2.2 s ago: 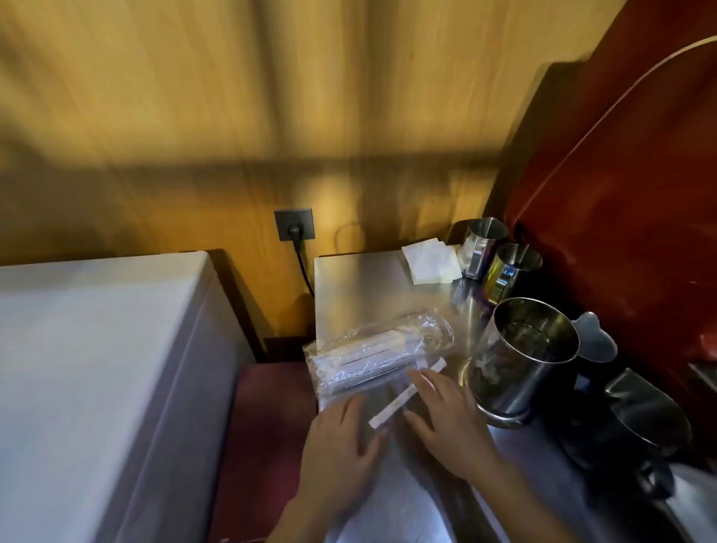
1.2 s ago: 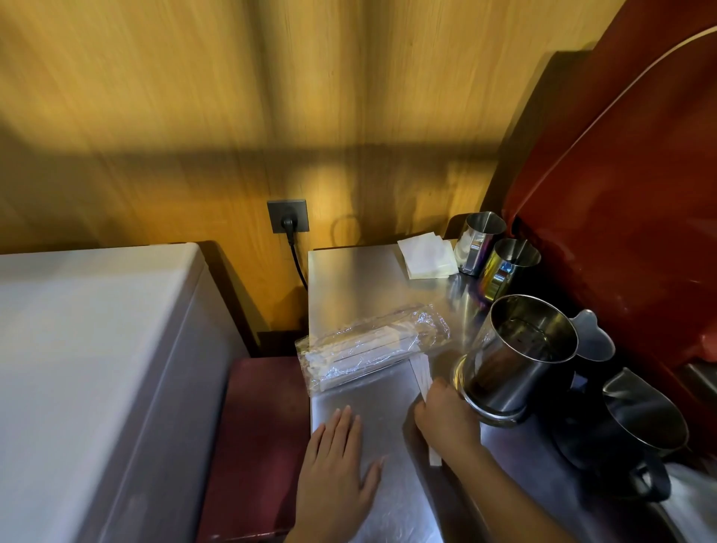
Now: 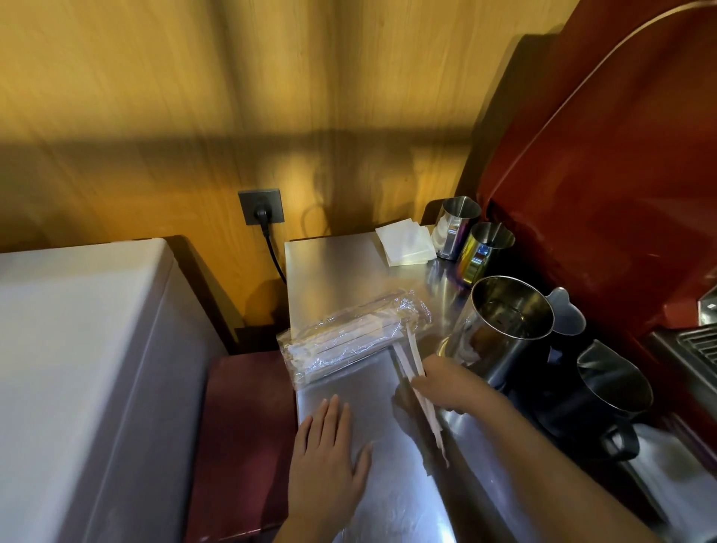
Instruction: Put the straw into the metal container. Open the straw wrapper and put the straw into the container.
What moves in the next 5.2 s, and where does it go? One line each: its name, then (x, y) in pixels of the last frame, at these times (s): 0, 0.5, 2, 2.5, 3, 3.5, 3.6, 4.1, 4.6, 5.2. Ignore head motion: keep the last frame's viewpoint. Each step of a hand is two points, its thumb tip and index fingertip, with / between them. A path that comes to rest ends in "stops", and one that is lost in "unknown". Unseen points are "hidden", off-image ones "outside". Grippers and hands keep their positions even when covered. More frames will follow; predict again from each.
pair of paper-wrapped straws: (425, 392) (549, 243) (484, 303) stops
single paper-wrapped straw: (416, 389) (416, 389) (424, 394) (515, 239) hidden hidden hidden hidden hidden hidden
clear plastic bag: (355, 336) (355, 336) (355, 336) (355, 336) (355, 336) (357, 332) (359, 329) (360, 336) (362, 348) (365, 350)
bundle of paper-wrapped straws: (344, 340) (344, 340) (344, 340) (344, 340) (344, 340) (344, 340) (349, 335) (352, 341) (350, 357) (354, 375)
left hand: (366, 443)/(344, 424) (365, 440)/(343, 427) (367, 450)/(345, 421) (365, 450)/(344, 425) (367, 449)/(347, 422) (348, 361)/(346, 359) (345, 350)/(338, 328) (332, 329)/(317, 325) (299, 332)/(297, 337) (293, 316)/(290, 323)
right hand: (416, 375)/(420, 385) (528, 242)/(522, 244) (415, 387)/(418, 389) (487, 256)/(488, 248) (506, 278)/(511, 274) (376, 328)/(372, 320) (367, 342)/(359, 316) (365, 350)/(352, 324) (354, 378)/(351, 340) (363, 397)/(371, 381)

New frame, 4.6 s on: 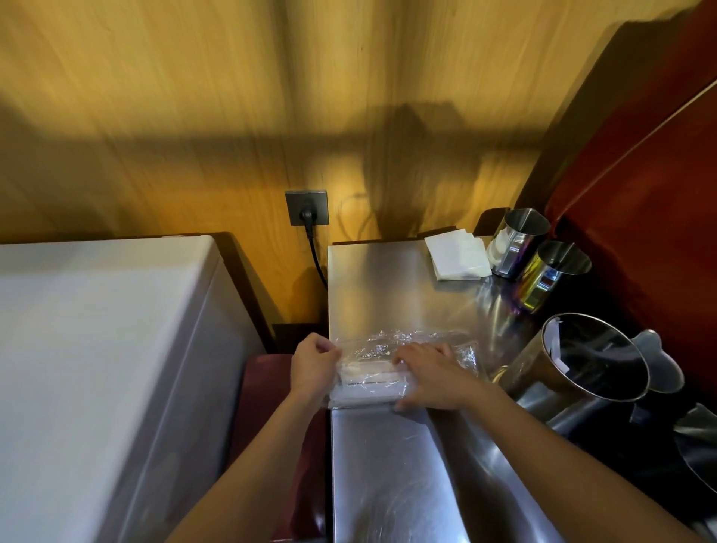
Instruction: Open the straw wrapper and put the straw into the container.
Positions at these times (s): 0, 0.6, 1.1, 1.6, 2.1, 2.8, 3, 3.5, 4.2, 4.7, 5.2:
clear plastic bag: (401, 367) (406, 372) (409, 387) (408, 384) (398, 376) (388, 405) (381, 403) (354, 379) (350, 349) (324, 312) (377, 341)
bundle of paper-wrapped straws: (388, 375) (392, 398) (392, 420) (395, 433) (393, 455) (411, 522) (409, 522) (407, 486) (406, 479) (399, 424) (490, 402)
left hand: (338, 346)/(335, 352) (332, 330)/(329, 338) (341, 362)/(334, 365) (335, 341)/(332, 346) (315, 322)/(310, 327) (316, 320)/(309, 325) (300, 327)/(296, 332) (381, 304)/(401, 266) (448, 303)/(441, 301) (425, 243)/(397, 233) (343, 230)/(342, 227)
right hand: (392, 403)/(392, 360) (402, 428)/(412, 411) (414, 438)/(402, 390) (398, 441)/(412, 436) (422, 473)/(395, 443) (422, 380)/(479, 335) (425, 377)/(471, 355) (421, 335)/(432, 346) (424, 343)/(438, 344) (475, 376)/(475, 376) (521, 334)/(523, 337)

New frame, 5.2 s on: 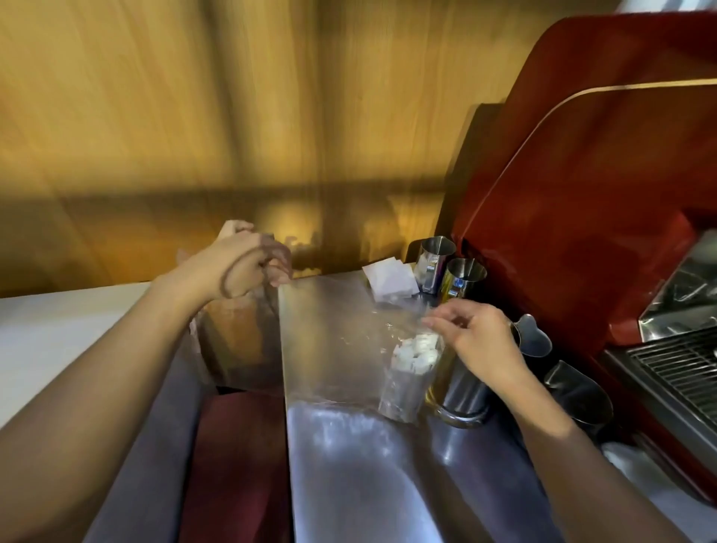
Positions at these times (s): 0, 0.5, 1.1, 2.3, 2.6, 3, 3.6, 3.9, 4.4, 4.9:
clear plastic bag: (319, 341) (321, 339) (343, 342) (309, 352) (309, 331) (315, 330) (341, 298) (370, 274) (443, 234) (543, 209)
bundle of paper-wrapped straws: (410, 375) (409, 373) (421, 375) (374, 371) (365, 383) (361, 375) (372, 354) (385, 339) (436, 311) (570, 320)
left hand: (284, 253)/(284, 252) (337, 290)/(330, 261) (385, 294)/(380, 299) (320, 295)/(317, 298) (329, 279)/(326, 280) (336, 274)/(336, 278) (361, 227)/(358, 234) (397, 206)/(395, 216) (457, 139)/(453, 154) (515, 106)/(514, 123)
right hand: (421, 316)/(422, 317) (421, 309)/(423, 310) (460, 320)/(451, 320) (419, 325)/(416, 331) (436, 313)/(433, 316) (445, 309)/(439, 312) (477, 287)/(468, 293) (496, 293)/(498, 294) (504, 348)/(506, 346) (705, 325)/(714, 325)

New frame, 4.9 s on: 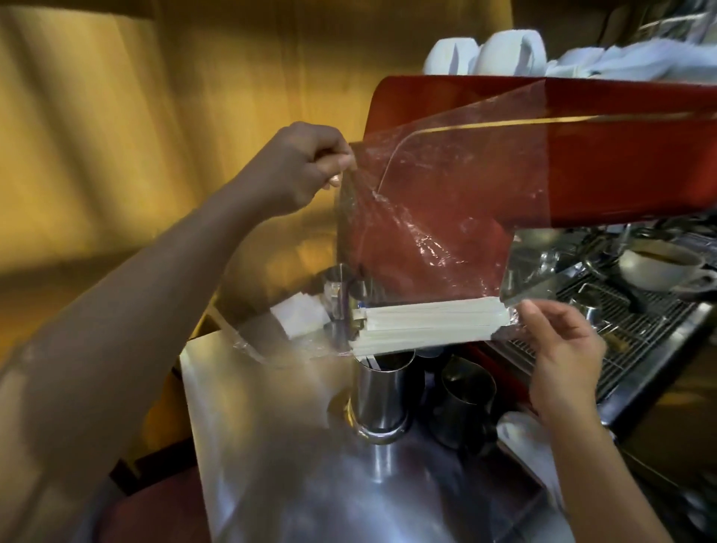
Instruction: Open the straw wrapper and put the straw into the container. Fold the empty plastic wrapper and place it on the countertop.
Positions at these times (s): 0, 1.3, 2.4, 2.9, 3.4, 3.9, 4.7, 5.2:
clear plastic bag: (392, 235) (451, 232) (408, 247) (352, 252) (329, 225) (299, 289) (252, 393) (237, 416)
bundle of paper-wrapped straws: (428, 325) (459, 311) (387, 332) (351, 338) stops
left hand: (348, 155)/(352, 168) (358, 182)/(369, 187) (305, 264)/(305, 265) (273, 289)/(274, 290) (253, 270)/(253, 276) (207, 251)/(207, 258) (133, 360)/(147, 386) (144, 417)/(142, 423)
right hand: (523, 303)/(526, 303) (585, 254)/(589, 256) (443, 307)/(439, 307) (421, 279)/(417, 284) (423, 240)/(419, 242) (398, 249)/(396, 254) (310, 325)/(308, 343) (295, 364)/(295, 369)

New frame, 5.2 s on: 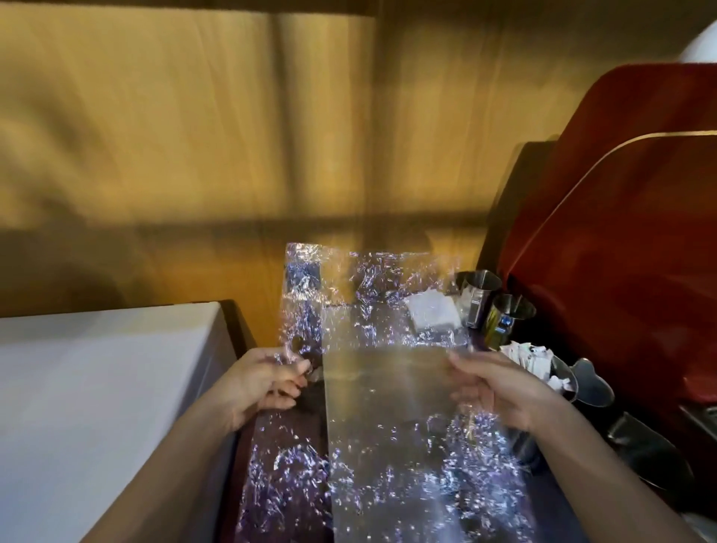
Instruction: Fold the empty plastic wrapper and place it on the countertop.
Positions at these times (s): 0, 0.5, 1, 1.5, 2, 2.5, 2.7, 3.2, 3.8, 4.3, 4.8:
clear plastic bag: (381, 392) (381, 334) (388, 381) (387, 391) (387, 381) (384, 364) (382, 359) (370, 348) (367, 365) (376, 360) (383, 361)
left hand: (312, 365)/(307, 368) (297, 340)/(302, 321) (279, 349)/(280, 356) (264, 308)/(278, 307) (308, 331)/(315, 331) (308, 336)/(289, 308) (313, 358)/(313, 319) (304, 347)/(321, 274) (315, 324)/(330, 264) (296, 309)/(364, 334) (343, 346)/(347, 348)
right hand: (443, 362)/(438, 367) (464, 352)/(451, 340) (470, 357)/(459, 347) (478, 324)/(461, 343) (453, 366)/(472, 283) (457, 358)/(450, 328) (451, 366)/(448, 312) (443, 339)/(455, 284) (417, 339)/(418, 329) (429, 339)/(426, 325) (433, 350)/(434, 348)

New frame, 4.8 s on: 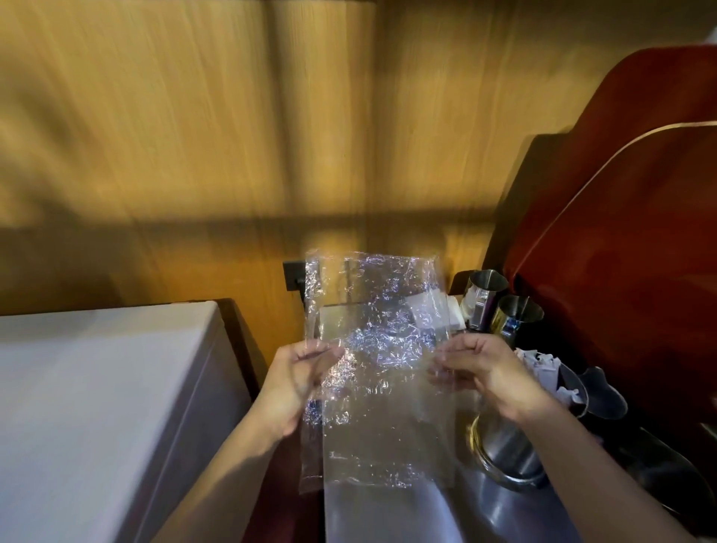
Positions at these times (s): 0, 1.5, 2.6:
clear plastic bag: (378, 369) (393, 455) (386, 409)
left hand: (337, 352)/(340, 354) (400, 469)/(409, 441) (360, 420)/(351, 393)
right hand: (431, 359)/(433, 356) (415, 411)/(379, 364) (403, 406)/(402, 383)

